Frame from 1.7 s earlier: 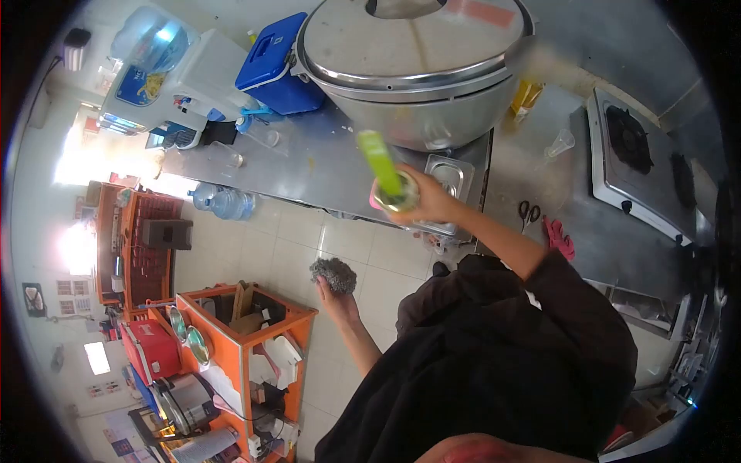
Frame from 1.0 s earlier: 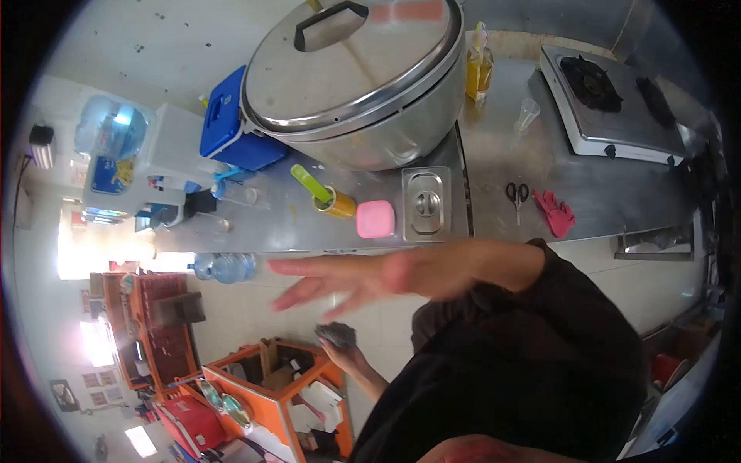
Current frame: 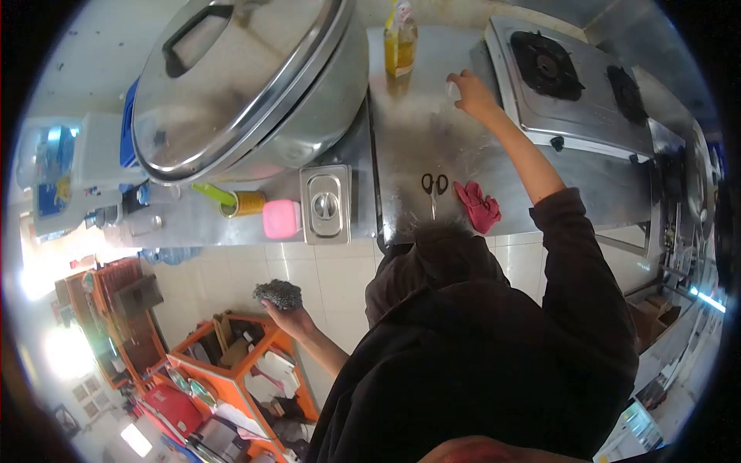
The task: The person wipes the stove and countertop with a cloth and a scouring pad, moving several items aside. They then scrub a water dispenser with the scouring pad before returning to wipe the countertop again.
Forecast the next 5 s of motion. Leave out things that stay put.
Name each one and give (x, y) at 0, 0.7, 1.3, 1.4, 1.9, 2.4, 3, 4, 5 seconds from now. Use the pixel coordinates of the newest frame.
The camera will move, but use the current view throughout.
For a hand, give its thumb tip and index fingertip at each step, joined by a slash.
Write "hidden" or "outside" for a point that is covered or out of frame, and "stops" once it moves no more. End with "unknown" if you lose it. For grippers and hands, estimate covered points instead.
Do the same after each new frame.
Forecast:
steel wool scouring pad: (279, 294) (272, 351) (271, 337) (273, 334) (273, 341) (219, 369) (143, 299) (104, 196) (105, 191)
small clear plastic cup: (455, 91) (265, 186) stops
yellow cooking oil pouch: (401, 42) (401, 42) (395, 45) (397, 45) (433, 107) (260, 290) (203, 205) stops
left hand: (263, 303)/(265, 287) (262, 360)/(260, 347) (257, 348)/(256, 333) (260, 346)/(259, 331) (262, 349)/(262, 339) (214, 374)/(212, 367) (141, 306)/(142, 304) (103, 201)/(103, 198) (103, 197)/(104, 192)
right hand: (456, 104)/(446, 79) (274, 198)/(260, 192) (379, 21)/(404, 27) (381, 23)/(403, 24) (426, 85)/(440, 93) (225, 309)/(241, 307) (185, 216)/(194, 213) (83, 197)/(66, 200) (82, 194)/(67, 201)

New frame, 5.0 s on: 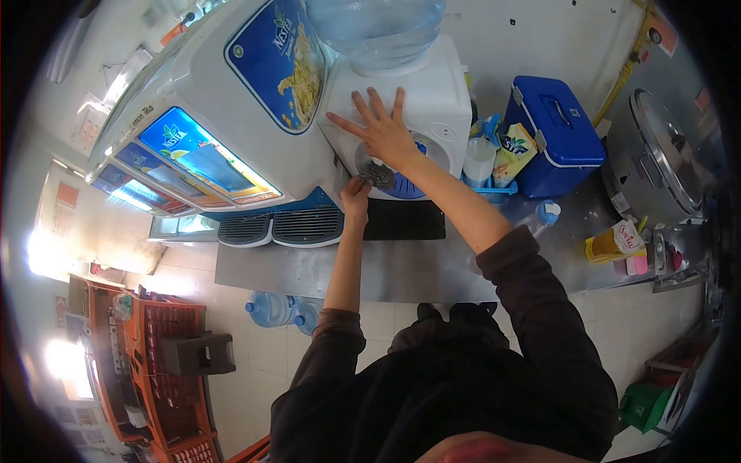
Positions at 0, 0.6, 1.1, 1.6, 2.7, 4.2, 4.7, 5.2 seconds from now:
steel wool scouring pad: (376, 175) (386, 185) (406, 176) (389, 185) (692, 250) (662, 181) (655, 161) (663, 169)
left hand: (370, 182)/(363, 176) (378, 192)/(373, 187) (402, 180)/(391, 177) (385, 191)/(376, 191) (689, 252)/(690, 245) (661, 187)/(662, 182) (655, 170)/(658, 164) (660, 171)/(663, 167)
right hand: (369, 137)/(328, 116) (527, 209)/(525, 181) (624, 306)/(633, 289) (602, 342)/(612, 327) (656, 344)/(658, 338) (689, 253)/(693, 258) (689, 253)/(694, 257) unknown

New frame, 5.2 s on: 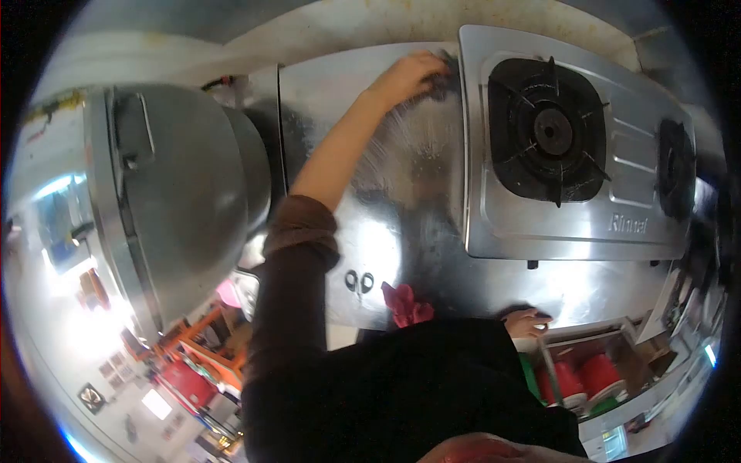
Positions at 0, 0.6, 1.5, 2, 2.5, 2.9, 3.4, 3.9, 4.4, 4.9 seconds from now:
steel wool scouring pad: (441, 76) (437, 81) (441, 65) (449, 47) (398, 42) (428, 67) (445, 181) (443, 238) (343, 130) (383, 249)
left hand: (423, 84)/(437, 71) (426, 90)/(444, 79) (445, 68)/(436, 52) (444, 56)/(433, 39) (406, 56)/(409, 42) (415, 71)/(434, 67) (442, 164)/(454, 161) (427, 242)/(436, 236) (387, 184)/(389, 172) (356, 248)/(365, 239)

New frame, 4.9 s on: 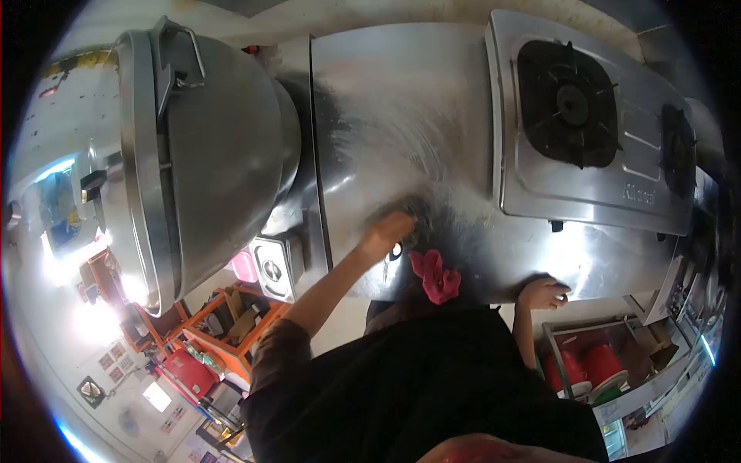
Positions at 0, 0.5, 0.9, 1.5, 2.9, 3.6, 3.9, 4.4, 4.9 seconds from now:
steel wool scouring pad: (412, 215) (334, 200) (331, 258) (362, 248) (326, 243) (346, 294) (347, 223) (459, 271) (372, 296)
red cloth: (435, 275) (428, 278) (431, 283) (431, 283) (550, 273) (551, 266) stops
black-handled scissors: (393, 253) (393, 253) (384, 238) hidden (291, 219) stops
left hand: (384, 214)/(395, 204) (335, 222)/(338, 208) (334, 271)/(336, 262) (368, 261)/(365, 246) (347, 248)/(344, 239) (352, 295)/(346, 286) (353, 238)/(346, 227) (450, 285)/(449, 278) (370, 307)/(371, 299)
right hand: (556, 277)/(572, 289) (432, 287)/(441, 269) (374, 245)/(385, 226) (319, 227)/(319, 208) (547, 281)/(556, 268) (546, 278)/(556, 264) stops

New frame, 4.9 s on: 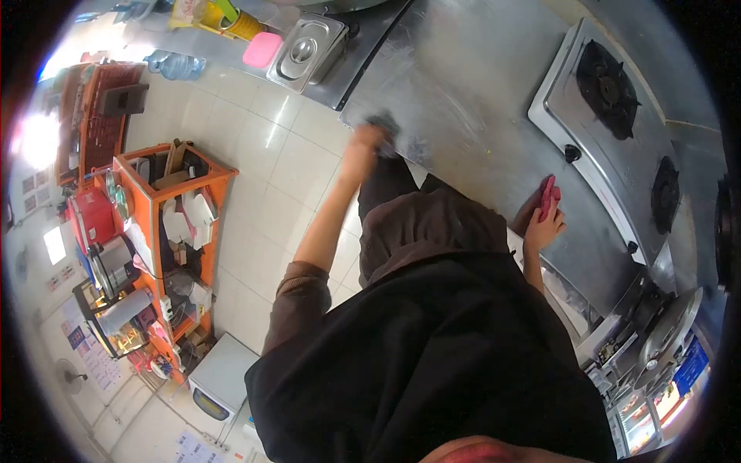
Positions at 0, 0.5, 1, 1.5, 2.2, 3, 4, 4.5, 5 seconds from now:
steel wool scouring pad: (381, 131) (441, 128) (496, 136) (506, 181) (460, 127) (421, 135) outside outside (393, 78)
red cloth: (549, 198) (552, 197) (560, 199) (560, 198) (557, 200) (555, 202) (557, 198) (553, 202) (452, 97)
left hand: (370, 143)/(378, 133) (428, 137)/(438, 129) (483, 138)/(496, 137) (492, 179)/(502, 179) (454, 144)/(467, 143) (398, 135)/(412, 131) outside outside (392, 91)/(398, 83)
right hand: (540, 209)/(553, 196) (543, 207)/(557, 197) (546, 208)/(563, 201) (543, 206)/(561, 200) (543, 207)/(559, 202) (547, 210)/(564, 206) (546, 202)/(561, 205) (544, 210)/(559, 206) (453, 119)/(443, 100)

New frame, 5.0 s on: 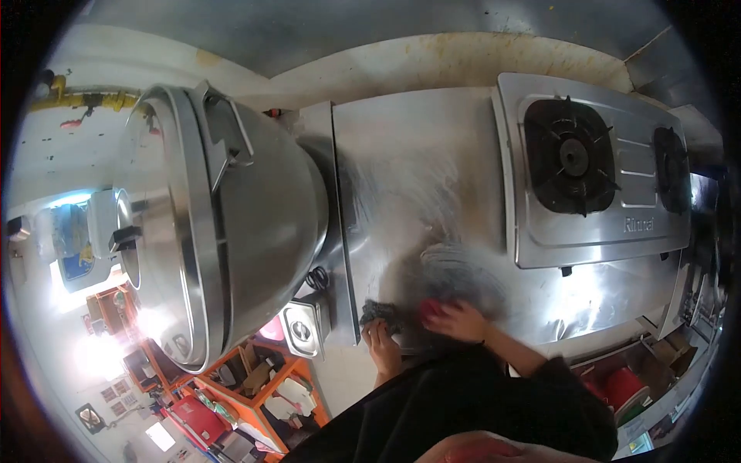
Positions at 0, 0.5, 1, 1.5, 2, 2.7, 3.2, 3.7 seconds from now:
steel wool scouring pad: (379, 317) (365, 326) (366, 325) (357, 344) (329, 382) (304, 388) (303, 391) (307, 383)
red cloth: (432, 311) (346, 154) (340, 108) (359, 305) (364, 343) (338, 412) (334, 434) (367, 349)
left hand: (385, 329)/(385, 321) (370, 338)/(369, 331) (373, 339)/(370, 331) (359, 359)/(359, 353) (331, 391)/(329, 387) (308, 393)/(301, 390) (305, 394)/(298, 391) (308, 386)/(300, 383)
right hand: (444, 319)/(426, 314) (359, 173)/(350, 169) (347, 123)/(339, 115) (372, 305)/(353, 302) (370, 352)/(352, 347) (347, 410)/(342, 409) (340, 437)/(336, 431) (374, 355)/(371, 339)

